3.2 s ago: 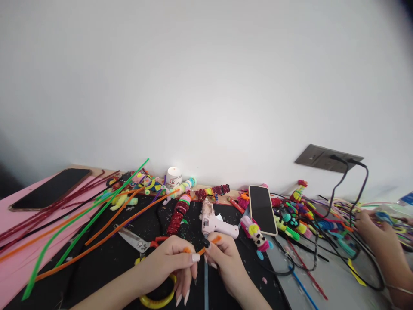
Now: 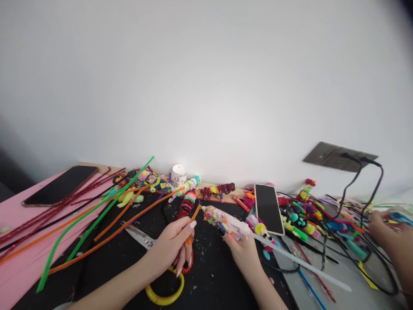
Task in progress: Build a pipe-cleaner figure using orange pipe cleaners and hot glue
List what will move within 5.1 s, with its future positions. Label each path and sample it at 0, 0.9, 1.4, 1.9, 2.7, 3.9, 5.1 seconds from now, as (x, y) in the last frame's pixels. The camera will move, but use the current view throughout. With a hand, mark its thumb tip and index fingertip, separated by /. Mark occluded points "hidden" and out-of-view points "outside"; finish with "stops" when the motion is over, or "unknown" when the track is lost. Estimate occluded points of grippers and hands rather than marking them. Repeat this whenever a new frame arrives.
right hand: (225, 230)/(224, 221) (220, 232)/(220, 234) (221, 234)/(217, 235) (221, 233)/(218, 234) (222, 230)/(219, 226) (220, 233)/(216, 233) (221, 230)/(219, 224)

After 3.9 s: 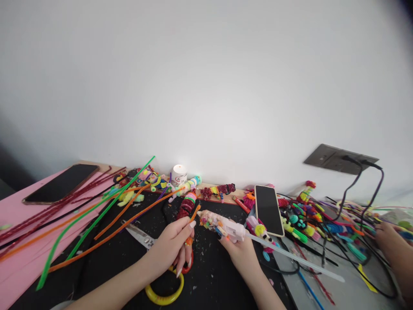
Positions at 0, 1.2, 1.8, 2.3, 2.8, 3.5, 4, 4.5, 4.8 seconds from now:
right hand: (220, 234)/(216, 234) (221, 231)/(219, 225) (222, 230)/(219, 224) (220, 233)/(217, 234) (220, 234)/(217, 234) (220, 234)/(216, 233) (220, 235)/(217, 236) stops

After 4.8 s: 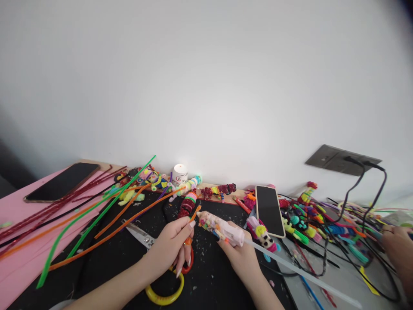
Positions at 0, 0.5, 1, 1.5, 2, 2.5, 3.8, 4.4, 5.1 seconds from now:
pale pink hot glue gun: (223, 228) (223, 229) (218, 221) stops
short orange pipe cleaner with coiled end: (193, 219) (192, 218) (192, 220) (202, 244) stops
left hand: (196, 221)/(192, 237) (196, 220)/(191, 235) (196, 222)/(190, 239) (202, 246)/(197, 263) (201, 245)/(197, 262) (201, 245)/(197, 262) (205, 247)/(199, 263) (207, 249)/(200, 266) (208, 246)/(207, 260)
right hand: (220, 235)/(218, 236) (220, 236)/(219, 238) (230, 231)/(226, 211) (216, 235)/(209, 232) (214, 237)/(208, 233) (214, 234)/(209, 236) (215, 234)/(212, 237) (215, 235)/(213, 241) (213, 236)/(215, 243)

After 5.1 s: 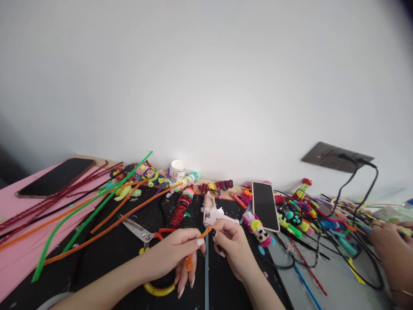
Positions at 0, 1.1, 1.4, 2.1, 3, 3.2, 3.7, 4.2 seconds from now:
left hand: (205, 239)/(203, 253) (205, 239)/(201, 255) (205, 239)/(202, 255) (202, 238)/(199, 256) (201, 239)/(197, 257) (202, 241)/(197, 259) (201, 242)/(198, 259) (202, 246)/(199, 262)
right hand: (210, 230)/(211, 236) (208, 230)/(208, 237) (208, 231)/(208, 238) (208, 232)/(206, 236) (210, 235)/(211, 240) (212, 238)/(212, 242) (213, 240)/(210, 248) (210, 244)/(211, 256)

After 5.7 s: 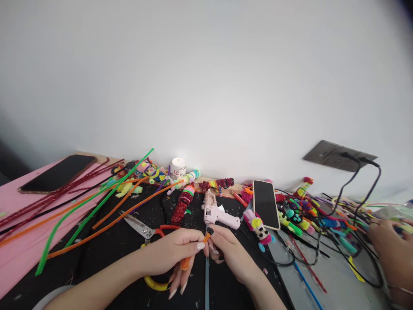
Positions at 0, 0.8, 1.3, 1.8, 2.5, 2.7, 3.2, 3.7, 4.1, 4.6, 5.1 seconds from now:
short orange pipe cleaner with coiled end: (203, 242) (203, 242) (202, 241) (202, 241) (199, 239) (199, 238) (200, 236) (200, 239) (204, 230) (201, 229) (200, 234)
left hand: (205, 243)/(205, 257) (205, 242)/(204, 258) (205, 242)/(204, 257) (205, 242)/(202, 259) (205, 237)/(203, 254) (205, 236)/(203, 252) (205, 233)/(204, 252) (201, 226)/(207, 251) (200, 227)/(195, 244) (198, 222)/(189, 241) (204, 229)/(195, 249)
right hand: (208, 231)/(211, 247) (206, 232)/(208, 250) (206, 232)/(207, 253) (207, 229)/(210, 250) (220, 222)/(227, 242) (217, 223)/(221, 239) (212, 223)/(210, 228) (213, 225)/(216, 243) (217, 221)/(219, 240) (213, 224)/(218, 244) (211, 228)/(211, 248)

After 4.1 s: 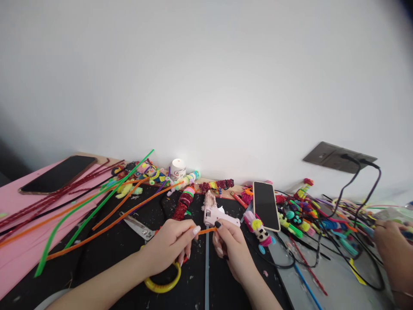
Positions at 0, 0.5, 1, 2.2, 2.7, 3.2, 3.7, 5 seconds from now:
short orange pipe cleaner with coiled end: (203, 232) (201, 230) (200, 236) (196, 239) (196, 238) (197, 237) (200, 231) (198, 237)
left hand: (200, 228)/(194, 245) (197, 223)/(188, 242) (203, 230)/(194, 250) (202, 236)/(195, 254) (199, 237)/(188, 256) (200, 237)/(190, 255) (196, 228)/(196, 243) (195, 223)/(187, 242)
right hand: (216, 222)/(218, 241) (213, 226)/(218, 245) (210, 229)/(210, 249) (206, 237)/(206, 246) (205, 239)/(204, 246) (205, 239)/(205, 247) (207, 237)/(207, 243) (208, 229)/(212, 247)

